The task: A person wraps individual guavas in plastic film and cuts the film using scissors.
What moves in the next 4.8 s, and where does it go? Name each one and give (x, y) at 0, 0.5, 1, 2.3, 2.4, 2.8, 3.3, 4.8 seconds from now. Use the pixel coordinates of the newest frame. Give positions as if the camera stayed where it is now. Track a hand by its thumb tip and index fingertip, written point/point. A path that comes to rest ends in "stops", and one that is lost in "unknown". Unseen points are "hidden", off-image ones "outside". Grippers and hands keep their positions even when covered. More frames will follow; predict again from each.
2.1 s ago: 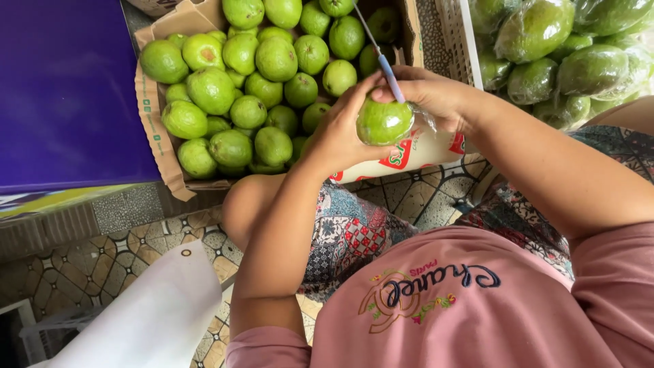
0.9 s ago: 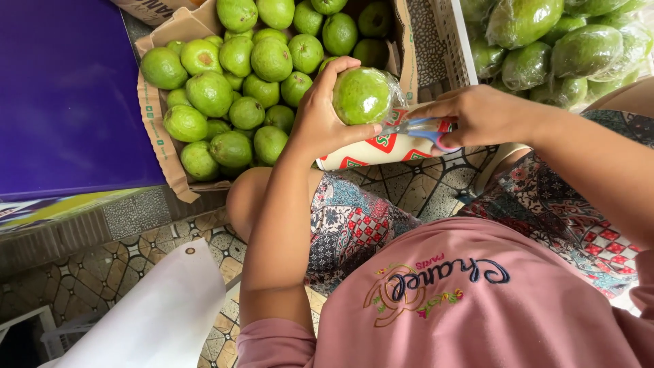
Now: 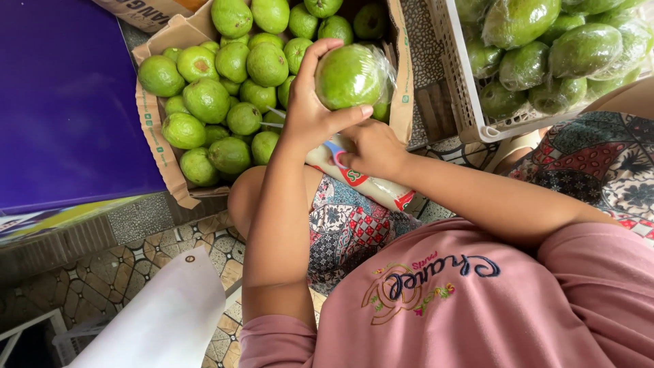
blue-handled scissors: (319, 139) (459, 41) (431, 52) hidden hidden (404, 31) (372, 86) (263, 52)
roll of plastic film with red label: (358, 174) (358, 174) (358, 174) (351, 143) (348, 143) (345, 150) (337, 155) (327, 163)
green guava: (350, 79) (379, 79) (395, 88) hidden hidden hidden hidden hidden
left hand: (366, 115)/(341, 45) (367, 70)/(377, 72) (381, 74)/(393, 93) (366, 171)/(353, 113) (368, 168)/(350, 114) (374, 166)/(347, 125) (371, 139)/(355, 115) (367, 141)/(376, 138)
right hand: (349, 157)/(349, 143) (422, 54)/(432, 58) (380, 99)/(403, 53) unknown

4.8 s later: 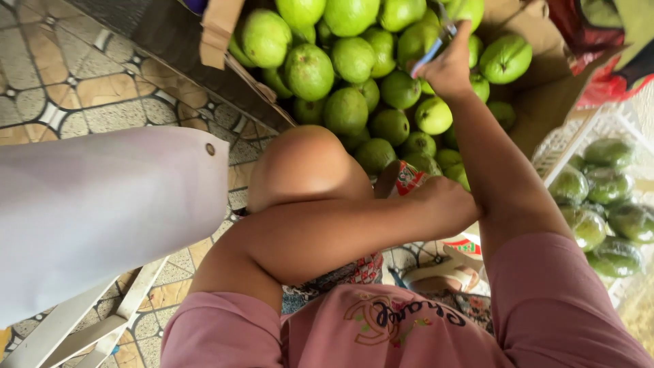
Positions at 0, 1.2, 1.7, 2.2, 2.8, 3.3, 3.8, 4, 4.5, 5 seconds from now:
blue-handled scissors: (443, 35) (581, 177) (565, 194) (593, 205) (635, 238) (529, 192) (502, 253) (494, 247) (501, 225) (494, 179)
roll of plastic film with red label: (439, 210) (589, 270) (625, 311) stops
green guava: (420, 47) (517, 188) (523, 222) (494, 215) (504, 214) (487, 213) (494, 214) (496, 211) (499, 202) (483, 184)
left hand: (459, 213)/(462, 214) (538, 231)/(556, 236) (566, 226)/(572, 225) (529, 201)/(522, 201) (537, 204)/(530, 203) (521, 204)/(520, 203) (512, 190)/(511, 192) (512, 184)/(515, 186) (547, 163)/(498, 156) (529, 117)/(499, 139)
right hand: (412, 64)/(453, 15) (516, 218)/(545, 175) (513, 220)/(535, 190) (550, 207)/(554, 200) (573, 222)/(609, 235) (493, 198)/(513, 196) (489, 254)/(514, 230) (491, 254)/(512, 221) (487, 233)/(525, 206) (475, 220)/(526, 169)

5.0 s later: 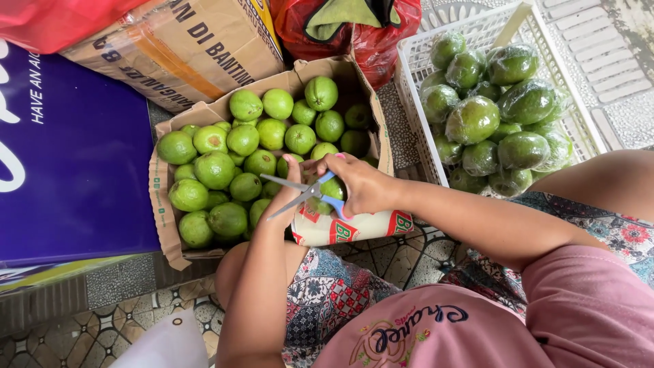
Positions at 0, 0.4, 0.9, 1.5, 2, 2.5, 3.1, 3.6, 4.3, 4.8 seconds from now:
blue-handled scissors: (312, 190) (326, 144) (329, 133) (314, 164) (336, 141) (438, 126) (381, 195) (352, 200) (297, 206) (367, 159)
green guava: (323, 193) (338, 178) (336, 179) (320, 186) (337, 185) (329, 184) (327, 177) (323, 172) (312, 160) (336, 177)
left hand: (288, 151)/(322, 157) (327, 192)/(319, 148) (351, 204)/(328, 154) (316, 167)/(334, 175) (348, 218)/(324, 149) (343, 211)/(327, 160) (343, 205)/(324, 153) (337, 200)/(319, 149) (323, 181)/(305, 133) (339, 159)/(333, 159)
right hand: (335, 217)/(321, 168) (331, 195)/(329, 154) (325, 166)/(329, 150) (346, 201)/(319, 165) (346, 182)/(335, 159) (476, 156)/(439, 125) (415, 213)/(383, 189) (382, 211)/(367, 192) (324, 219)/(312, 206) (333, 193)/(351, 160)

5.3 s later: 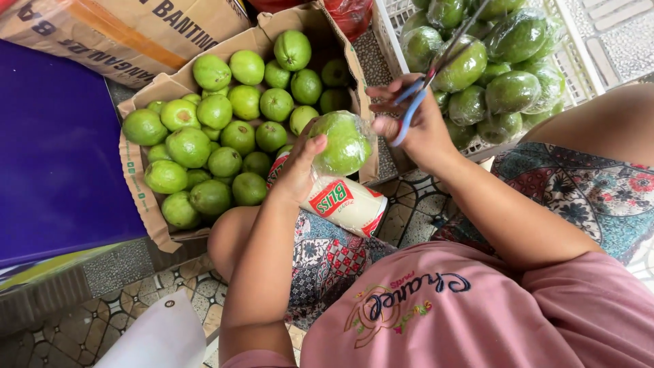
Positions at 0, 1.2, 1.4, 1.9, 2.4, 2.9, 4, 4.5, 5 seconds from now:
blue-handled scissors: (427, 78) outside outside outside (413, 31) (363, 161) (385, 98) (387, 100) (381, 101)
roll of plastic film with red label: (329, 197) (337, 195) (339, 196) (345, 199) (342, 173) (344, 172) (342, 183) stops
green guava: (339, 143) outside outside outside outside (416, 3) stops
left hand: (327, 134)/(334, 117) (349, 223)/(338, 175) (350, 221)/(336, 178) (358, 225)/(341, 181) (361, 194)/(334, 158) (354, 182)/(335, 162) (334, 178)/(335, 169) (328, 186)/(320, 185) (333, 184)/(330, 186)
right hand: (368, 126)/(387, 88) outside outside outside (395, 64)/(401, 34) (370, 157)/(364, 151) (379, 141)/(383, 123) (383, 141)/(385, 121) (378, 145)/(378, 123)

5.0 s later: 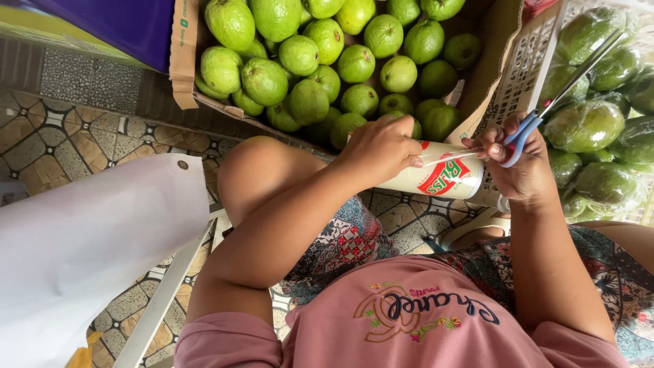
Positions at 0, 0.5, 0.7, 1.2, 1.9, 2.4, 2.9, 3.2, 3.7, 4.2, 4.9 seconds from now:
blue-handled scissors: (539, 114) (533, 106) (463, 72) (422, 100) (544, 79) (481, 95) (468, 94) (479, 97) (546, 131) (558, 126) (455, 163)
roll of plastic film with red label: (417, 168) (413, 166) (416, 164) (427, 167) (446, 159) (469, 167) stops
green guava: (440, 123) (440, 123) (440, 123) (440, 112) (504, 107) (461, 137) (453, 149) (444, 151) (439, 156) (438, 138) (449, 128)
left hand: (418, 159)/(411, 159) (427, 166)/(431, 158) (440, 171)/(437, 166) (449, 167)/(453, 167) (461, 160)/(470, 154) (485, 164)/(497, 168) (491, 135)/(495, 137) (482, 127)/(477, 127) (466, 132)/(461, 139) (461, 107)/(459, 113) (452, 88)/(456, 100)
right hand: (493, 153)/(512, 133) (489, 142)/(509, 132) (459, 122)/(474, 91) (444, 129)/(452, 99) (501, 136)/(521, 85) (477, 155)/(454, 111) (457, 137)/(446, 115) (453, 120)/(449, 119) (505, 139)/(511, 143) (523, 129)/(524, 132) (437, 164)/(474, 131)

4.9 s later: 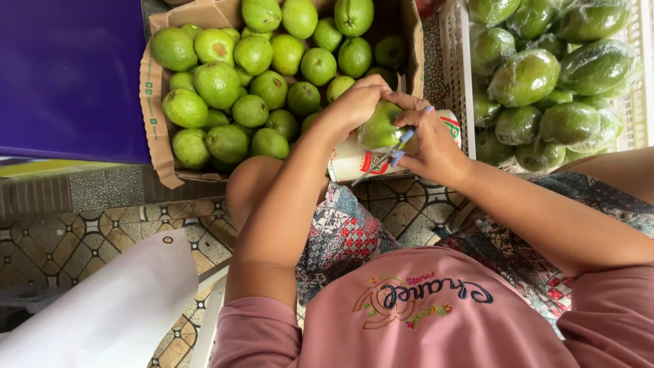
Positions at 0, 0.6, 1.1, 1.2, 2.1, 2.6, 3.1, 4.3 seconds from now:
blue-handled scissors: (393, 155) (388, 109) (395, 71) (388, 60) (374, 63) (487, 83) (422, 132) (346, 144)
green guava: (382, 127) (390, 122) (403, 124) (390, 116) (367, 105) (364, 108) (374, 106) (373, 105)
left hand: (381, 90)/(390, 98) (380, 76)/(384, 96) (408, 161)/(399, 93) (398, 148)/(390, 89) (373, 138)/(357, 62) (373, 140)/(364, 78) (383, 136)/(378, 78) (380, 130)/(382, 67)
right hand: (379, 161)/(397, 123) (395, 148)/(403, 95) (392, 136)/(404, 88) (380, 118)/(394, 84) (373, 111)/(362, 82) (512, 115)/(492, 78) (455, 160)/(426, 120) (359, 156)/(366, 141)

